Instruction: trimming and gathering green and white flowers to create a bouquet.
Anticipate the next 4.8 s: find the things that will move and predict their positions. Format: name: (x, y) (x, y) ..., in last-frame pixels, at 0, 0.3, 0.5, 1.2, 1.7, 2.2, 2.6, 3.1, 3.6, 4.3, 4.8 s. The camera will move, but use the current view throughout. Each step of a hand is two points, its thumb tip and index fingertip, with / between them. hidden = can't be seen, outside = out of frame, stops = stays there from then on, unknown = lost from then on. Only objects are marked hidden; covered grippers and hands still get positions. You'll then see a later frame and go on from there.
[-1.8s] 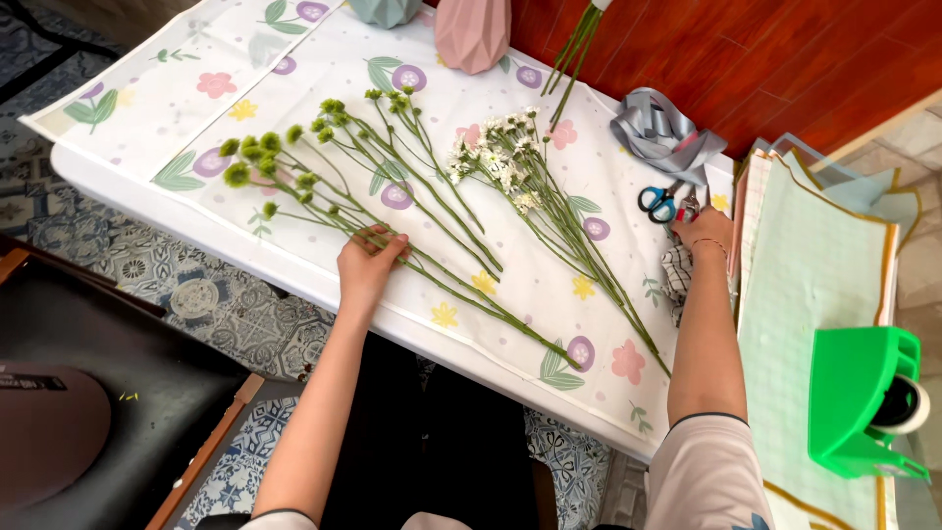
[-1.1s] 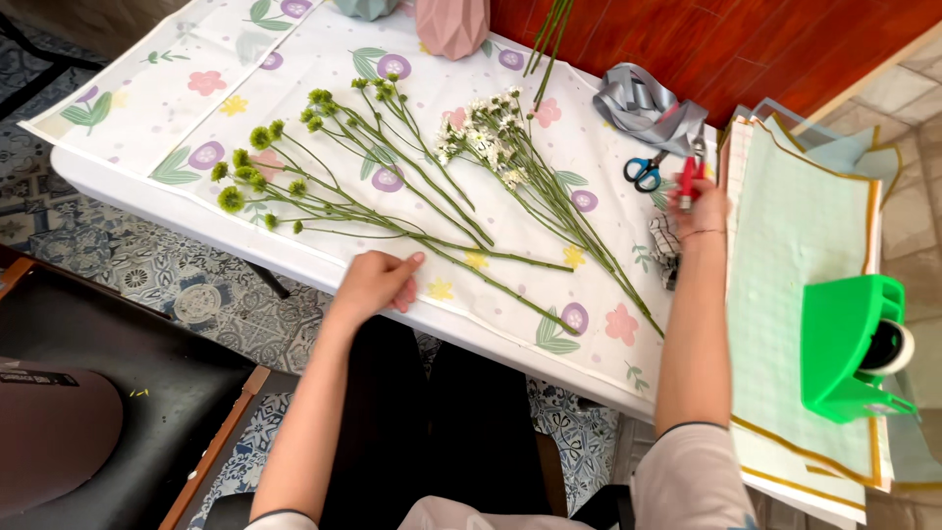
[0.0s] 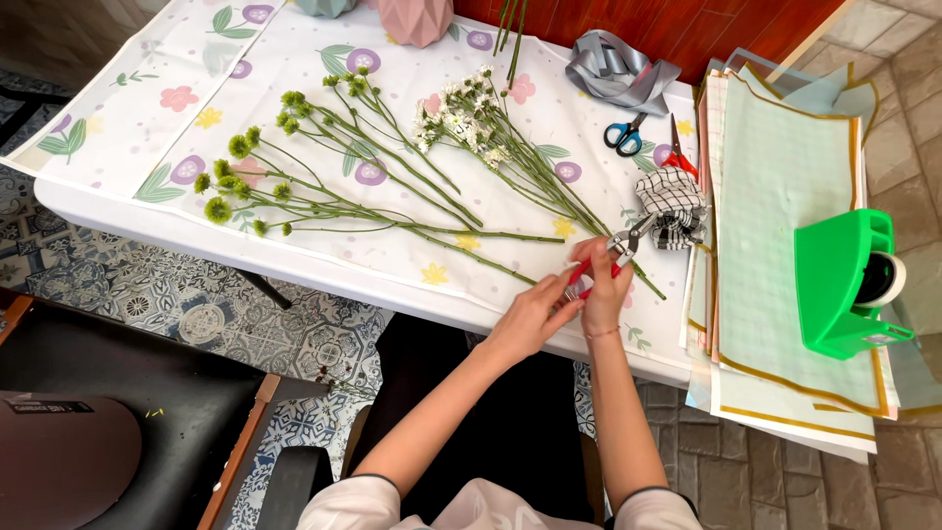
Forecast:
red-handled pruning shears: (606, 259) (619, 273) (627, 283) (555, 364) (554, 355) (542, 352) (543, 352) (591, 332) (596, 310) (595, 341) (572, 357)
green pompom flower stem: (368, 212) (368, 212) (368, 212) (379, 218) (378, 218) (379, 220) (375, 222) (378, 224) (378, 224) (376, 230) (380, 234)
left hand: (578, 303)/(577, 271) (591, 315)/(601, 285) (580, 326)/(602, 307) (523, 279)/(529, 277) (529, 285)/(530, 283) (528, 286)/(532, 287) (526, 286)/(531, 289) (535, 264)/(538, 253) (546, 261)/(550, 258) (552, 294)/(545, 288) (555, 299)/(550, 288)
right hand: (602, 239)/(580, 256) (610, 256)/(599, 277) (613, 263)/(605, 285) (540, 370)/(532, 368) (544, 347)/(533, 355) (536, 339)/(524, 348) (535, 338)/(528, 355) (579, 334)/(570, 336) (582, 297)/(575, 315) (583, 327)/(579, 345) (560, 345)/(558, 360)

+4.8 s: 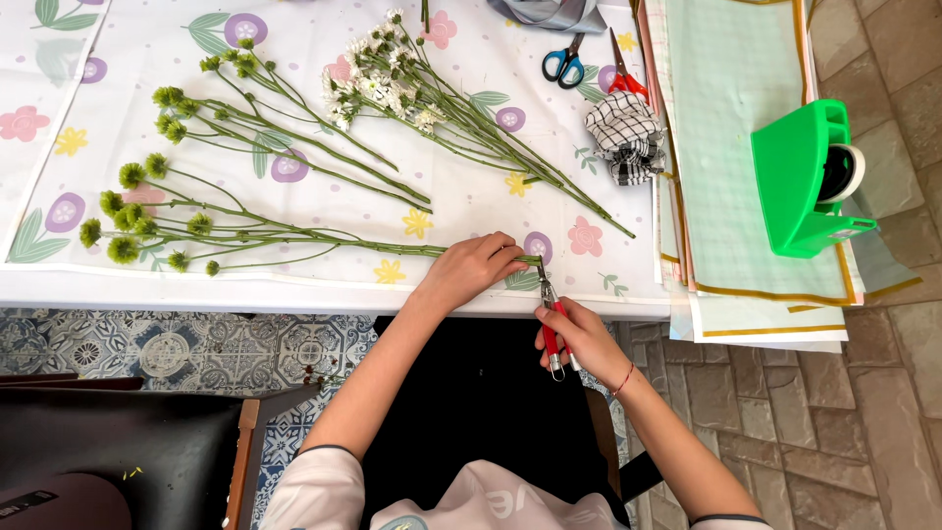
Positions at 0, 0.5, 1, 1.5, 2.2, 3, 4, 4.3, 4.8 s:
red-handled pruning shears: (552, 321) (547, 321) (548, 323) (560, 327) (651, 186) (616, 141) stops
large spray of white daisies: (462, 130) (462, 130) (462, 130) (462, 130) (456, 129) (464, 133) (445, 138) (441, 141) (449, 152)
left hand: (523, 263)/(516, 253) (523, 264)/(516, 253) (523, 267)/(517, 256) (521, 266)/(517, 247) (491, 151)/(473, 150) (447, 146)/(433, 149) (494, 157)/(478, 146) (489, 169)/(468, 154) (495, 174)/(478, 165)
right hand: (537, 311)/(538, 325) (533, 308)/(533, 324) (532, 309)/(532, 324) (551, 316)/(539, 321) (628, 204)/(671, 172) (579, 201)/(582, 187) (575, 192)/(579, 191) (524, 183)/(527, 167) (521, 128)/(515, 129)

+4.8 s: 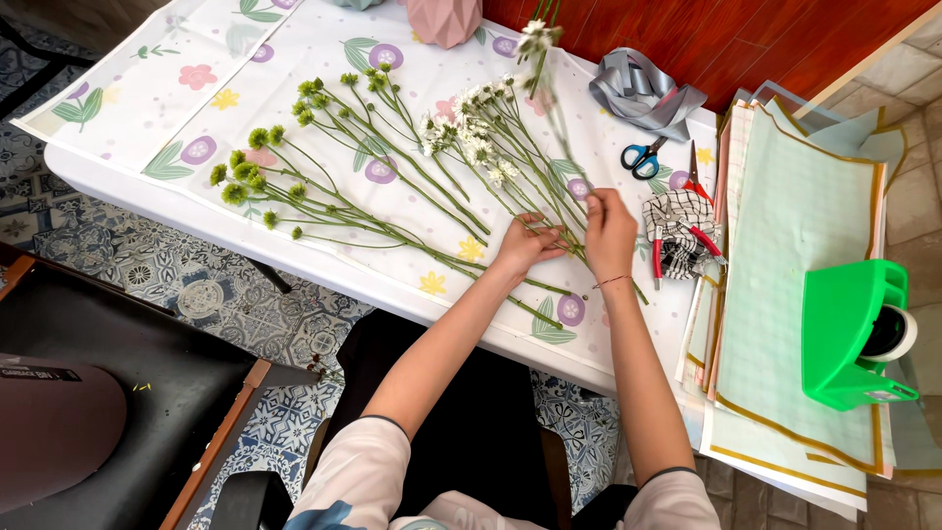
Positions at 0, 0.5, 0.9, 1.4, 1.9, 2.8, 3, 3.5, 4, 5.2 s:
red-handled pruning shears: (677, 234) (677, 234) (677, 234) (677, 234) (677, 234) (677, 234) (677, 234) (671, 251) (644, 188) (608, 180)
black-and-white checkered cloth: (679, 231) (679, 231) (679, 231) (679, 231) (679, 231) (679, 231) (679, 231) (679, 231) (679, 231) (524, 247)
large spray of white daisies: (523, 199) (516, 194) (489, 198) (488, 200) (447, 179) (384, 208) stops
thin white daisy stem: (577, 162) (552, 178) (543, 175) (557, 155) (557, 178) stops
left hand: (557, 231)/(543, 218) (563, 228)/(545, 217) (542, 236)/(525, 225) (540, 238)/(524, 226) (514, 214)/(494, 194) (507, 263)/(513, 253) (508, 264)/(505, 265) (506, 266)/(505, 268) (510, 265)/(508, 267) (497, 266)/(494, 260)
right hand: (594, 196)/(589, 196) (581, 214)/(581, 218) (565, 211)/(572, 210) (589, 187)/(593, 190) (563, 261)/(563, 255) (520, 275)/(515, 262) (628, 241)/(626, 223) (656, 248)/(692, 229) (629, 182)/(657, 152) (537, 260)/(523, 233)

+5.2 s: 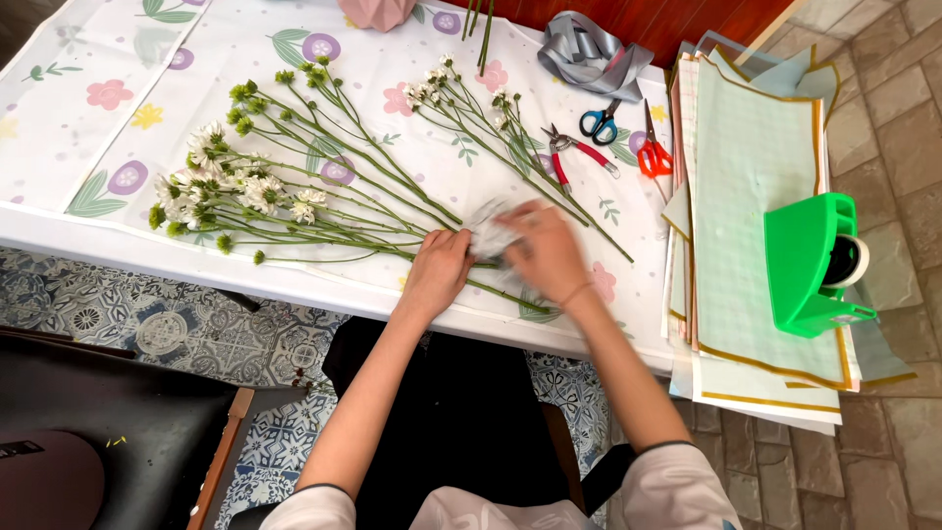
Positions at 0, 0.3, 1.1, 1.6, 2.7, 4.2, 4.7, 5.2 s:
black-and-white checkered cloth: (497, 236) (501, 261) (545, 280) (545, 282) (442, 211) (609, 211) (668, 224) (660, 55)
left hand: (472, 258)/(468, 253) (473, 261)/(473, 263) (472, 265)/(467, 264) (476, 267)/(466, 268) (410, 200)/(420, 187) (546, 200)/(550, 177) stops
right hand: (511, 247)/(494, 221) (514, 284)/(503, 274) (561, 298)/(542, 289) (570, 296)/(550, 294) (449, 233)/(435, 227) (612, 219)/(593, 201) (663, 225)/(651, 200) (671, 67)/(675, 60)

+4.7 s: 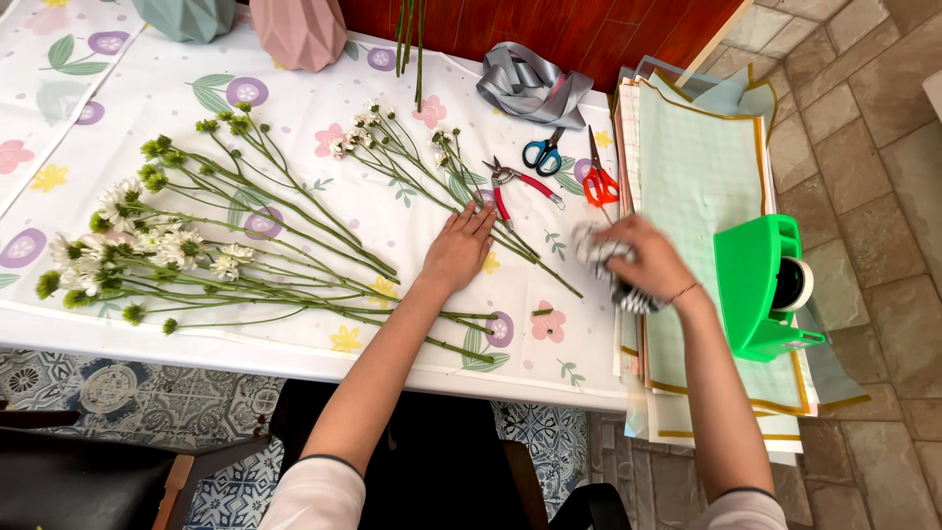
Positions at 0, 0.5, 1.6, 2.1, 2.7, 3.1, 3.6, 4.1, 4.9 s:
red-handled pruning shears: (512, 184) (512, 184) (528, 184) (584, 238) (594, 348) (603, 357) stops
black-and-white checkered cloth: (611, 265) (601, 87) (597, 107) stops
thin white daisy stem: (459, 197) (459, 197) (459, 197) (459, 197) (459, 197) (461, 202) (465, 186) (323, 244) (321, 249)
left hand: (490, 240)/(495, 216) (483, 239)/(488, 215) (487, 241)/(494, 211) (441, 354)/(442, 311) (459, 310)/(461, 287) (461, 212)/(480, 222) (477, 207)/(495, 209) (350, 264)/(379, 254) (416, 213)/(453, 208)
right hand: (609, 263)/(596, 237) (613, 96)/(615, 89) (514, 203)/(545, 180) (571, 257)/(571, 235) (589, 394)/(571, 345) (599, 387)/(578, 352) (606, 389)/(580, 353) (602, 392)/(578, 356) (598, 391)/(578, 355)

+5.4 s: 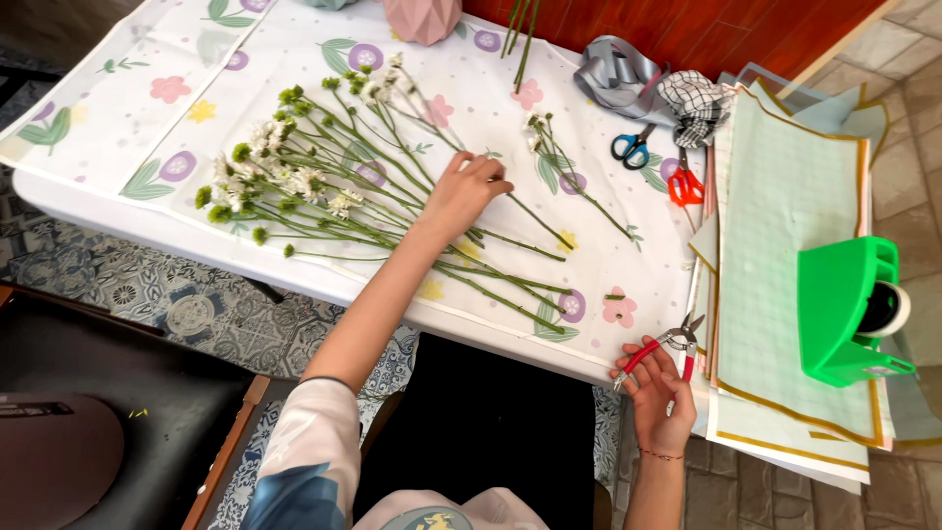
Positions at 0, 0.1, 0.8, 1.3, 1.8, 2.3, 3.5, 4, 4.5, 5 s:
red-handled pruning shears: (671, 347) (673, 347) (646, 214) (607, 149) (609, 154) (602, 169) stops
large spray of white daisies: (371, 221) (371, 221) (371, 221) (371, 221) (371, 221) (371, 221) (380, 210) (482, 119) (494, 162) (494, 162)
thin white daisy stem: (421, 199) (421, 199) (421, 199) (421, 199) (421, 199) (421, 199) (414, 204) (493, 112) (516, 162) (516, 162)
thin white daisy stem: (464, 155) (433, 167) (405, 179) (387, 184) stops
left hand: (482, 190)/(505, 190) (455, 194)/(478, 187) (429, 205)/(445, 188) (405, 251)/(421, 233) (415, 256)/(402, 265) (416, 260)/(401, 270) (411, 264)/(407, 262) stops
right hand: (662, 375)/(643, 341) (662, 375)/(642, 342) (623, 233)/(654, 202) (588, 173)/(617, 144) (592, 166)/(625, 141) (474, 235)/(473, 222) (449, 245)/(458, 233) (523, 182)/(534, 174) (494, 202)/(496, 184) (462, 204)/(464, 203)

